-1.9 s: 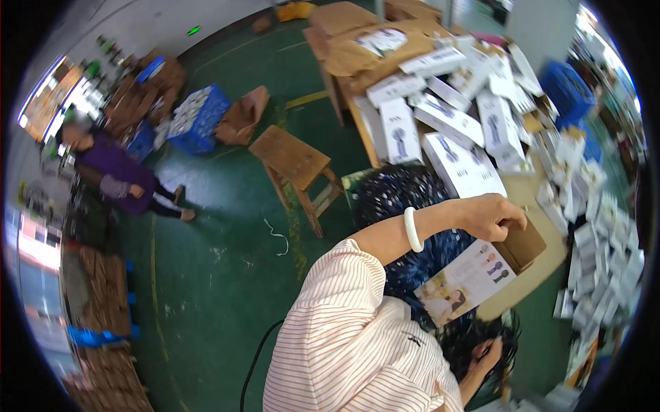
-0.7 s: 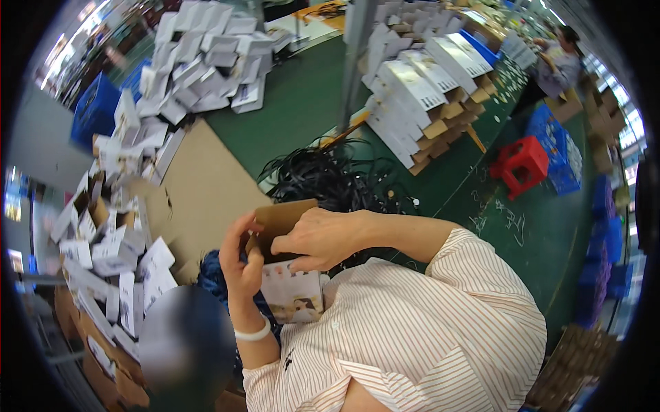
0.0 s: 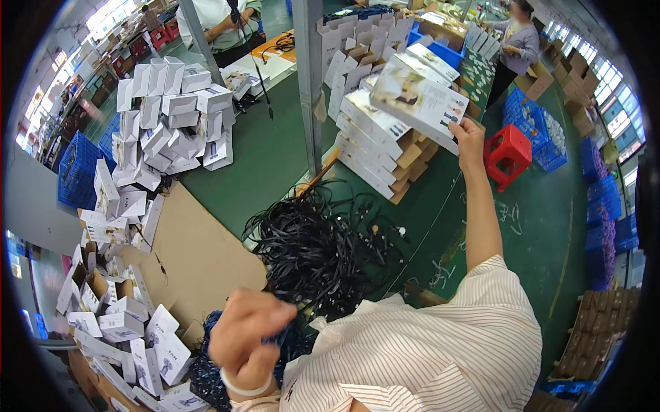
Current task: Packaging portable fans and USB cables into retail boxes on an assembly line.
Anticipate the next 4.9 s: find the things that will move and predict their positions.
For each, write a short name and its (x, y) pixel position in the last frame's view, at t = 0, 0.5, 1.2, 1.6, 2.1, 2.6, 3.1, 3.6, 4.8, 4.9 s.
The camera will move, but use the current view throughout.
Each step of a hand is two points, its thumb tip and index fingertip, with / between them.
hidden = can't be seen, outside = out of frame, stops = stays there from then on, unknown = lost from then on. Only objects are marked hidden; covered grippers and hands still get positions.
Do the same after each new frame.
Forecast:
white printed fan box: (421, 103) (400, 91) (398, 84) stops
black lanyard: hidden hidden hidden hidden (272, 231) (229, 204) (150, 303) (117, 267) (243, 252) (244, 257)
left hand: (281, 344)/(281, 314) outside outside outside (256, 299)/(234, 282) (220, 255)/(226, 257) (114, 325)/(123, 320) (111, 313)/(117, 300) (243, 292)/(251, 287) (252, 300)/(250, 286)
right hand: (448, 124)/(446, 122) (421, 98)/(420, 98) (435, 114)/(435, 111) (337, 193)/(338, 191) (290, 185)/(290, 188) (255, 179)/(254, 179) (189, 280)/(198, 282) (168, 237)/(169, 242) (235, 200)/(238, 214) (228, 206)/(236, 222)

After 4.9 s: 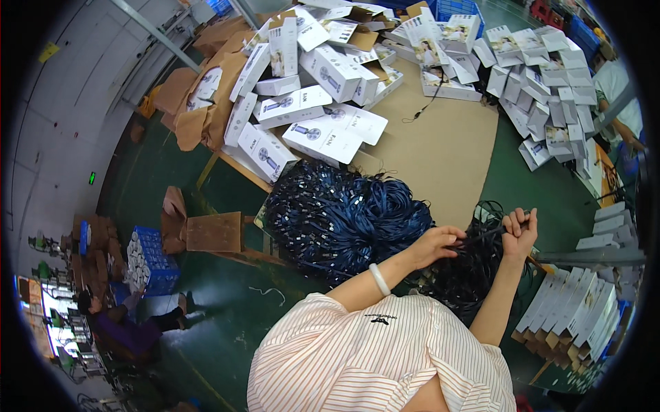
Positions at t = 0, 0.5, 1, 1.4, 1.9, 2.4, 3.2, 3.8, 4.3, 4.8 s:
white printed fan box: (323, 139) (323, 139) (323, 139) (323, 139) (323, 139) (320, 135) (467, 298) (472, 320) (474, 331) (585, 367)
black lanyard: (497, 229) (477, 233) (445, 220) (439, 225) (464, 215) (491, 264) hidden hidden hidden hidden
left hand: (457, 242)/(464, 234) (461, 239)/(469, 239) (446, 228)/(451, 226) (428, 212)/(442, 219) (454, 226)/(461, 225) (339, 157)/(335, 142) (496, 253)/(498, 256) (516, 275)/(514, 276) (511, 284)/(508, 284) (476, 273)/(480, 274)
right hand: (536, 207)/(527, 218) (508, 204)/(500, 209) (449, 214)/(448, 219) (433, 228)/(440, 218) (465, 216)/(466, 208) (493, 253)/(493, 251) (479, 282)/(482, 274) (480, 298)/(491, 290) (471, 318)/(475, 312) (555, 375)/(557, 372)

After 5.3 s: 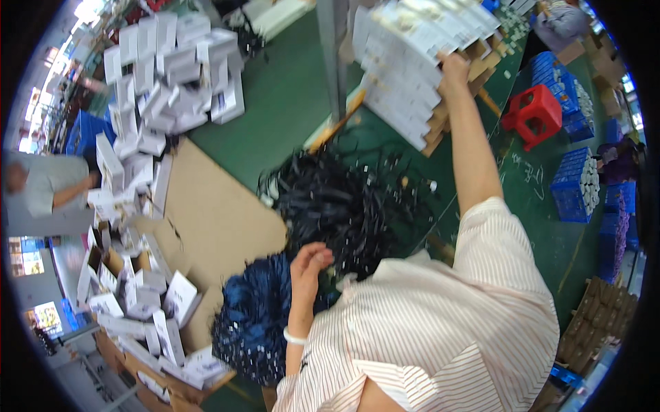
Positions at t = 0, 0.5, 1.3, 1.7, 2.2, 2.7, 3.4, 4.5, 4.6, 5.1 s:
black lanyard: hidden (365, 179) (328, 141) (262, 210) (270, 193) (205, 163) (354, 179) (284, 224) (282, 222) (283, 228)
left hand: (319, 256)/(323, 249) (328, 254)/(332, 247) (275, 191)/(284, 191) (95, 120)/(129, 109) (238, 254)/(240, 242) (242, 224)/(219, 194) (260, 259)/(258, 232) (289, 233)/(288, 226) (286, 233)/(285, 228) (231, 256)/(230, 247)
right hand: (432, 53)/(433, 54) (378, 177)/(372, 168) (397, 122)/(380, 127) (283, 174)/(271, 197) (308, 114)/(311, 135) (203, 47)/(204, 110) (339, 127)/(347, 149) (266, 217)/(257, 214) (269, 218)/(260, 215) (287, 223)/(269, 228)

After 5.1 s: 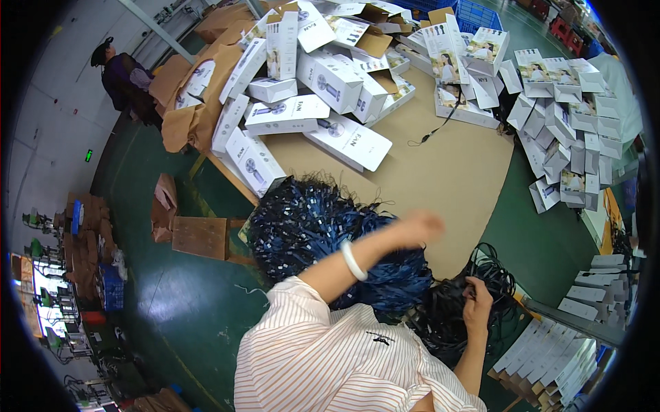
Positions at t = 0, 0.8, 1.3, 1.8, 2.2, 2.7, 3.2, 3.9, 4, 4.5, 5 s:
white printed fan box: (329, 80) (323, 84) (433, 276) (411, 336) (419, 319) (428, 329) (436, 359) hidden hidden (583, 376) hidden
black lanyard: (469, 293) (483, 297) (544, 293) (462, 346) hidden hidden hidden hidden hidden hidden hidden
left hand: (440, 236)/(442, 226) (331, 105)/(302, 80) (376, 300)/(400, 245) (366, 349)/(406, 304) (390, 334)/(419, 299) (408, 335)/(441, 315) (423, 347)/(452, 332) (456, 336)/(466, 332) (457, 336)/(466, 332) (461, 334)/(470, 331) (464, 336)/(471, 332)
right hand: (473, 296)/(469, 279) (484, 304)/(488, 283) (544, 290)/(541, 290) (459, 359)/(454, 333) (459, 372)/(476, 344) (451, 371)/(469, 361) (444, 397)/(457, 382) unknown

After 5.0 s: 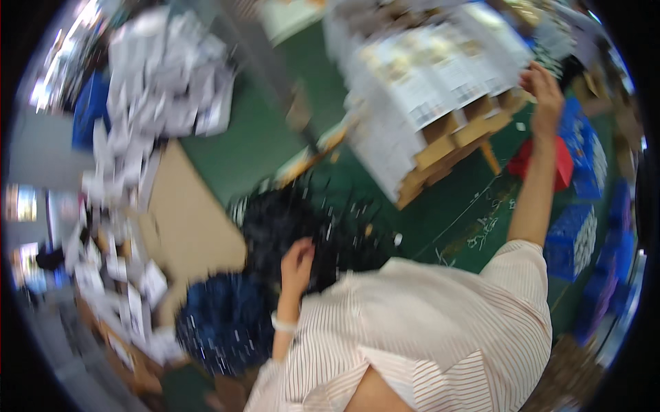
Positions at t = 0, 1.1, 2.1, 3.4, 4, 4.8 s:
white printed fan box: hidden hidden hidden (95, 115) (102, 93) (109, 112)
black lanyard: hidden (277, 234) (208, 326) (274, 250) (301, 232) (299, 217)
left hand: (309, 252)/(310, 242) (281, 257)/(276, 232) (254, 319)/(268, 318) (290, 264)/(287, 260) (131, 77)/(108, 74) (88, 179)/(92, 154)
right hand: (536, 71)/(527, 62) (283, 234)/(283, 228) (167, 329)/(148, 325) (267, 240)/(259, 236) (293, 222)/(294, 230) (290, 201)/(291, 210)

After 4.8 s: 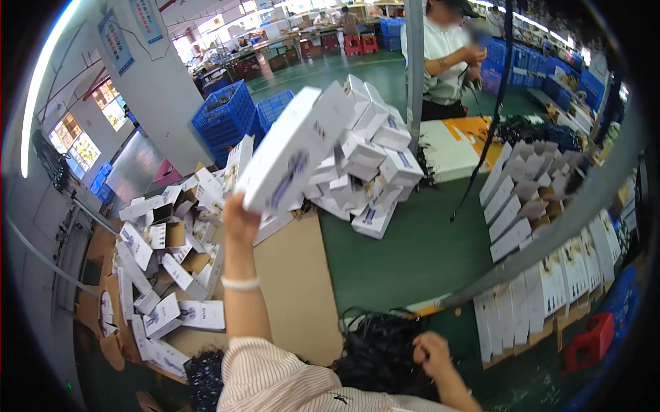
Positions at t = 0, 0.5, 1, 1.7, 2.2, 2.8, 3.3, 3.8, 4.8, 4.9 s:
white printed fan box: (294, 149) (337, 367) outside (360, 408) (605, 333) (598, 252) (598, 279) stops
black lanyard: (422, 353) (385, 399) outside hidden hidden hidden hidden hidden hidden hidden
black lanyard: hidden hidden hidden hidden hidden hidden (441, 356) (475, 366) (392, 350) (427, 352)
left hand: (237, 195)/(251, 172) (278, 362)/(308, 342) (313, 379)/(346, 367) (295, 383)/(332, 375) (379, 389)/(392, 375) (426, 397)/(432, 387) (442, 355)/(439, 349) (473, 360)/(474, 360) (325, 344)/(337, 341) (333, 376)/(339, 369)
right hand: (422, 339)/(416, 345) (391, 365)/(364, 383) outside outside (601, 348)/(607, 338) (599, 286)/(599, 274) (601, 310)/(607, 292) (504, 364)/(511, 352) (441, 352)/(430, 360) (455, 325)/(444, 333)

